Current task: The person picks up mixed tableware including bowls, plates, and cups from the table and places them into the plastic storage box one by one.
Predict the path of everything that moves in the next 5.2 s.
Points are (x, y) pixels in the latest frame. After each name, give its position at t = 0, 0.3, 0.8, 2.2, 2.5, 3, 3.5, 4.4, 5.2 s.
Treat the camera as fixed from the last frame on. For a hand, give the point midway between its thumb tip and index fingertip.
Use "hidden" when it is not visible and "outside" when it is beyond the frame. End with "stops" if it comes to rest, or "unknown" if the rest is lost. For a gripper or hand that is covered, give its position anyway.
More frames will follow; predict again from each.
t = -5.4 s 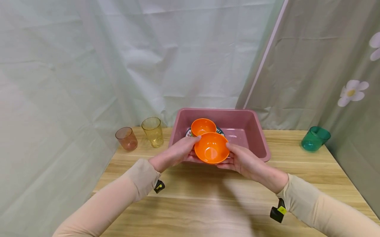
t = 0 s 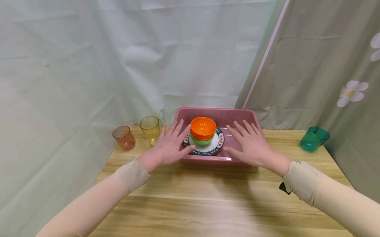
left hand: (186, 136) (185, 142) (183, 152) (242, 175) (254, 192) unknown
right hand: (219, 138) (232, 147) (240, 156) (304, 142) (310, 148) (317, 146) (315, 143) stops

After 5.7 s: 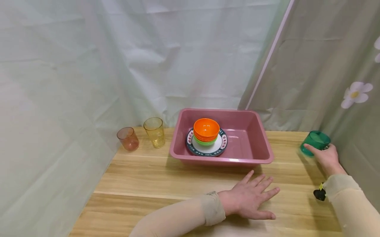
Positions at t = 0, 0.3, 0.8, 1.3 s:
left hand: (273, 204) (274, 204) (276, 205) (272, 194)
right hand: (312, 145) (310, 146) (312, 147) (304, 140)

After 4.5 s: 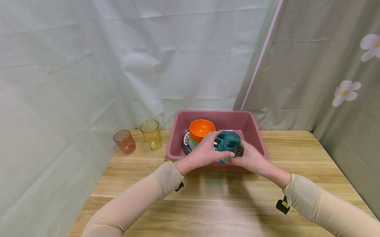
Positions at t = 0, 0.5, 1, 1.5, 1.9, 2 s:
teal translucent cup: (227, 145) (229, 146) (234, 144) (235, 133) (242, 131) (243, 129)
left hand: (225, 144) (227, 145) (232, 143) (231, 131) (236, 127) (238, 126)
right hand: (219, 153) (220, 153) (227, 151) (246, 149) (252, 149) (252, 149)

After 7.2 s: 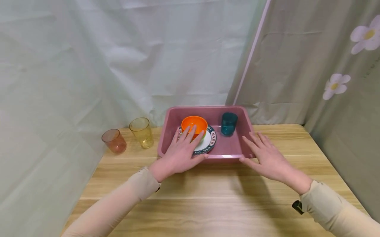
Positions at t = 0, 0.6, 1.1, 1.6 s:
left hand: (199, 143) (184, 154) (156, 152) unknown
right hand: (236, 148) (228, 152) (207, 154) (175, 161)

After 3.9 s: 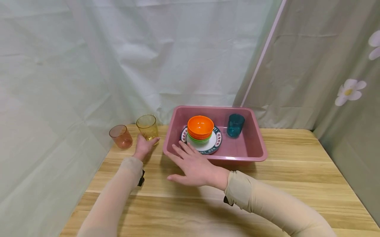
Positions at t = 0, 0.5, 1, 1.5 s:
yellow translucent cup: (148, 128) (148, 126) (141, 120) (145, 120)
left hand: (145, 137) (144, 133) (139, 127) (142, 128)
right hand: (159, 165) (167, 163) (169, 158) (179, 155)

